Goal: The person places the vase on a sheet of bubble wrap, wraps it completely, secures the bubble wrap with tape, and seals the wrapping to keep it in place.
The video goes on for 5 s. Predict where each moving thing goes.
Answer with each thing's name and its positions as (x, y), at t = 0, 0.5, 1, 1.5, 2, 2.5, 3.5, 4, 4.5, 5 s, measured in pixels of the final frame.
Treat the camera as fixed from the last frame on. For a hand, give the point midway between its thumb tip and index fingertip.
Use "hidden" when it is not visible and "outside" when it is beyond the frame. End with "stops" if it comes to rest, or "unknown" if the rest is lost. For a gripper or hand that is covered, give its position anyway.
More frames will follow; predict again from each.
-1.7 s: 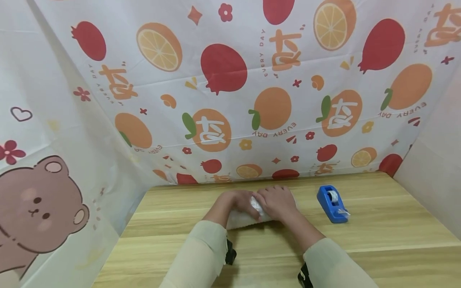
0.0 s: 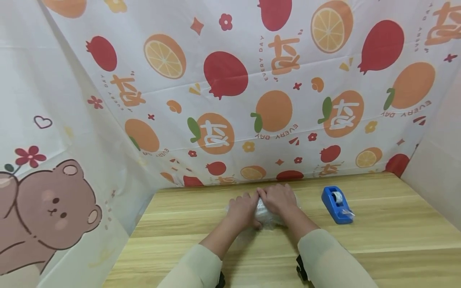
right hand: (249, 192) (248, 192) (246, 194) (248, 200) (248, 201) (248, 201) (247, 195) stops

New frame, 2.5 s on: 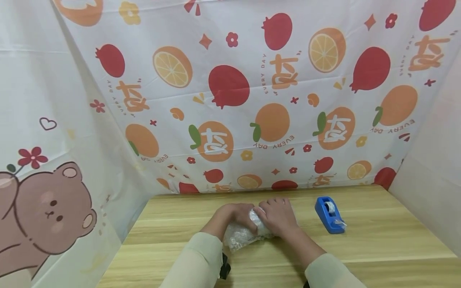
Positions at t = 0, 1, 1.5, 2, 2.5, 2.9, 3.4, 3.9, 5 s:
left hand: (244, 227) (243, 223) (242, 225) (242, 221) (241, 216) (241, 218) (241, 225) stops

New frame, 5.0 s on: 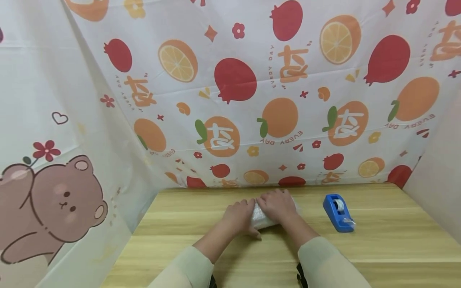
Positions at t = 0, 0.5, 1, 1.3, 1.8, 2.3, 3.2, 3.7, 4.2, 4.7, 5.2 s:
left hand: (245, 222) (245, 218) (246, 217) (246, 217) (245, 216) (245, 219) (249, 210) (249, 214) (251, 214) (257, 217) (257, 216)
right hand: (247, 199) (246, 198) (245, 198) (246, 199) (247, 200) (246, 199) (249, 194) (248, 194) (248, 196) (256, 196) (263, 194)

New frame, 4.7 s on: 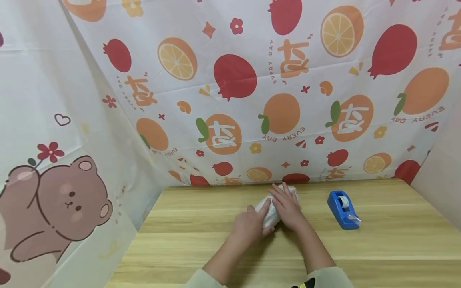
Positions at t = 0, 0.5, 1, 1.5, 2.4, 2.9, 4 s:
right hand: (258, 194) (265, 192) (264, 195) (264, 193) (300, 190) (351, 206) (340, 219)

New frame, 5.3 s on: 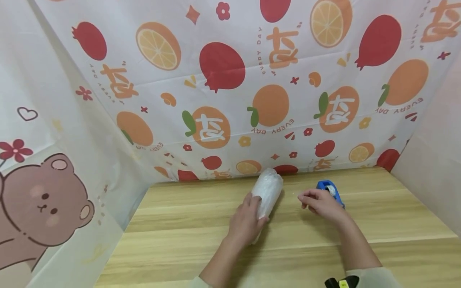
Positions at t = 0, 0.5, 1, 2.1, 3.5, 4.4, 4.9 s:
vase wrapped in bubble wrap: (261, 202) (262, 203) (263, 203) (265, 205) (265, 204) (265, 205) (265, 211)
strip of clear tape: (299, 199) (273, 191) (268, 189) (265, 194) (267, 192) stops
right hand: (288, 198) (262, 192) (257, 191) (258, 198) (259, 193) stops

